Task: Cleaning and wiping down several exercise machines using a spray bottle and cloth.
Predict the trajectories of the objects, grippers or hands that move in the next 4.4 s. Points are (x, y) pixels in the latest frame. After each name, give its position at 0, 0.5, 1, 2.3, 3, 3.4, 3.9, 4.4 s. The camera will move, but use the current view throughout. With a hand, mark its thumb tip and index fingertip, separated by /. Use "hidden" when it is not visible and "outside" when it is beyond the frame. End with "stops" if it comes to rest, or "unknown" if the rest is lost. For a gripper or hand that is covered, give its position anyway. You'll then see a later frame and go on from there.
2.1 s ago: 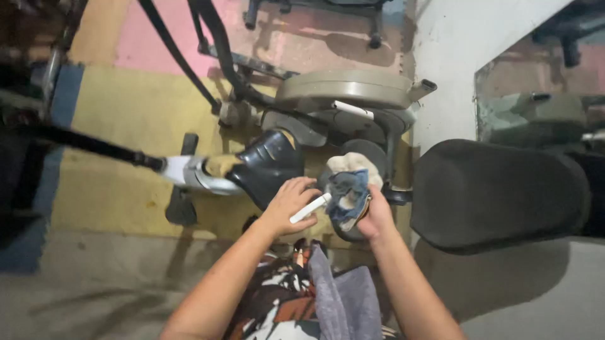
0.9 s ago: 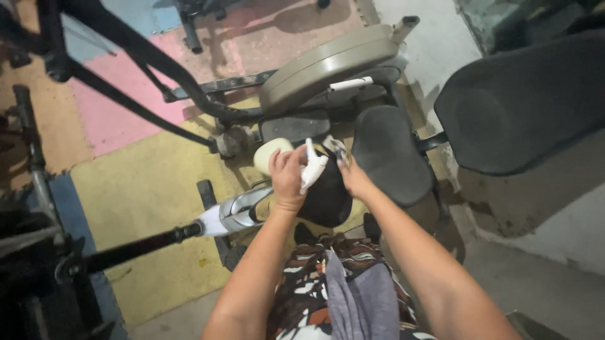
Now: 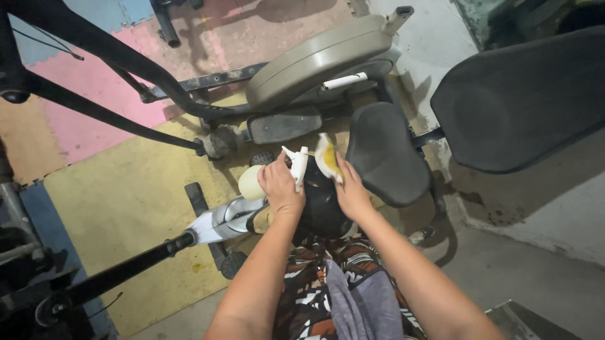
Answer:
spray bottle with white trigger head: (291, 170) (291, 171) (285, 168) outside outside outside outside outside
round yellow, white and blue cleaning cloth: (328, 158) (320, 147) (342, 162) (203, 299) outside outside outside outside
left hand: (299, 180)/(283, 152) (299, 181)/(284, 153) (294, 176)/(276, 153) outside outside outside outside outside
right hand: (333, 177)/(337, 154) (331, 159)/(331, 145) (347, 185)/(350, 166) (214, 295)/(210, 292) outside outside outside outside

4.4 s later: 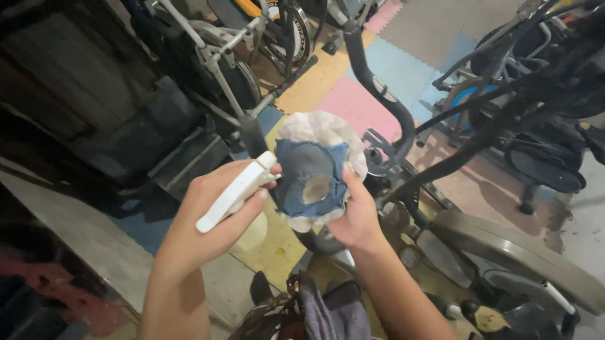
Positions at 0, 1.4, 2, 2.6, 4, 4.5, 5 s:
spray bottle with white trigger head: (240, 196) (185, 56) (199, 48) (245, 23) outside outside outside
round yellow, white and blue cleaning cloth: (316, 172) (264, 57) (256, 74) (283, 49) (328, 16) (380, 25) (420, 45)
left hand: (261, 194)/(273, 171) (194, 59)/(203, 31) (205, 49)/(218, 35) (249, 27)/(260, 14) outside outside (434, 1)/(445, 4)
right hand: (345, 167)/(319, 156) (290, 50)/(276, 39) (269, 62)/(260, 68) (292, 38)/(285, 46) (339, 16)/(337, 14) (385, 25)/(385, 26) (422, 43)/(427, 50)

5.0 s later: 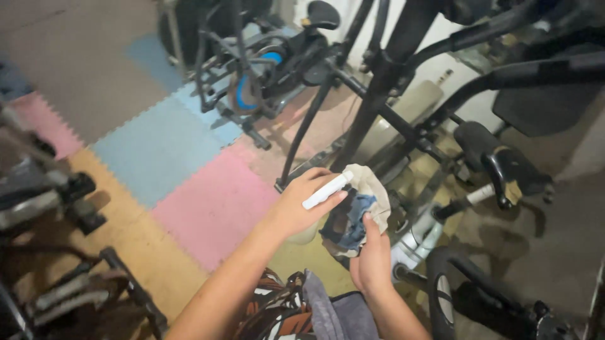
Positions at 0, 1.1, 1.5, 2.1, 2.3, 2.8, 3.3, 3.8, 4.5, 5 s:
spray bottle with white trigger head: (325, 192) (240, 79) (241, 35) outside outside outside outside outside outside outside
round yellow, white and blue cleaning cloth: (356, 212) (272, 107) (273, 55) (288, 7) outside outside outside outside outside outside
left hand: (344, 198)/(345, 181) (244, 87)/(253, 70) (247, 38)/(251, 25) outside outside outside outside outside outside outside
right hand: (369, 216)/(360, 203) (282, 103)/(275, 102) (282, 48)/(275, 49) (295, 1)/(294, 3) outside outside outside outside outside outside

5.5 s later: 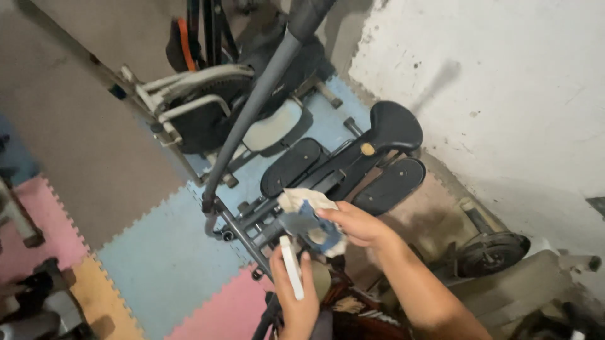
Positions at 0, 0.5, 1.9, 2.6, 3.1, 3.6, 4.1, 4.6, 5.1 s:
spray bottle with white trigger head: (293, 269) (332, 194) (393, 163) (393, 206) (402, 242) (449, 259) (512, 286) (569, 287) (597, 270)
round yellow, white and blue cleaning cloth: (312, 222) (341, 162) (424, 144) (399, 177) (398, 210) (427, 231) (482, 281) (529, 286) (580, 276)
left hand: (305, 256)/(289, 246) (340, 188)/(331, 174) (404, 163)/(397, 144) (406, 207)/(382, 189) (412, 237)/(387, 226) (455, 251)/(433, 255) (511, 277)/(503, 290) (567, 279)/(559, 295) (594, 261)/(592, 286)
right hand: (317, 219)/(306, 219) (361, 160)/(342, 160) (441, 140)/(419, 136) (405, 166)/(393, 177) (395, 196)/(385, 210) (424, 225)/(423, 242) (483, 274)/(482, 286) (528, 280)/(528, 289) (577, 282)/(578, 285)

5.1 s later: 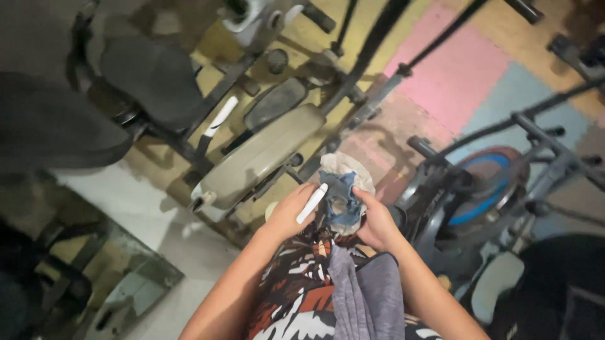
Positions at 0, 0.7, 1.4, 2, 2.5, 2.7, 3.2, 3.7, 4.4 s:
spray bottle with white trigger head: (311, 205) (263, 212) (213, 212) (208, 214) (203, 216) (202, 216) (207, 189) (230, 186) (241, 162)
round yellow, white and blue cleaning cloth: (343, 195) (310, 178) (249, 159) (258, 142) (200, 187) (209, 173) (241, 166) (278, 138) (270, 147)
left hand: (313, 213)/(317, 187) (271, 214)/(258, 194) (221, 215)/(211, 198) (214, 214)/(204, 198) (208, 214)/(199, 200) (208, 215)/(199, 201) (212, 186)/(202, 172) (237, 180)/(231, 167) (249, 157)/(241, 146)
right hand: (356, 188)/(339, 185) (312, 163)/(301, 171) (246, 174)/(242, 160) (260, 158)/(253, 147) (197, 200)/(194, 201) (215, 178)/(201, 177) (240, 191)/(234, 171) (274, 151)/(269, 132) (262, 165)/(261, 143)

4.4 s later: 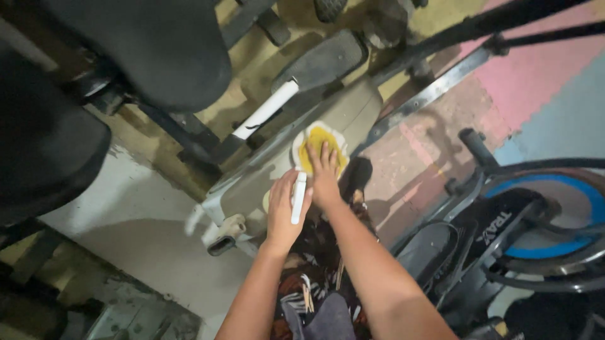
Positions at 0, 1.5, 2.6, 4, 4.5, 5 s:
spray bottle with white trigger head: (297, 198) (363, 134) (316, 84) (322, 65) (302, 101) (300, 96)
round yellow, white and blue cleaning cloth: (320, 151) (375, 104) (385, 71) (338, 49) (343, 51) hidden
left hand: (310, 191)/(297, 172) (373, 132)/(353, 117) (318, 90)/(316, 80) (322, 75)/(313, 61) (297, 103)/(292, 86) (300, 95)/(296, 84)
right hand: (306, 176)/(308, 144) (378, 122)/(378, 104) (386, 81)/(390, 66) (338, 68)/(331, 62) (344, 63)/(349, 52) (304, 92)/(296, 86)

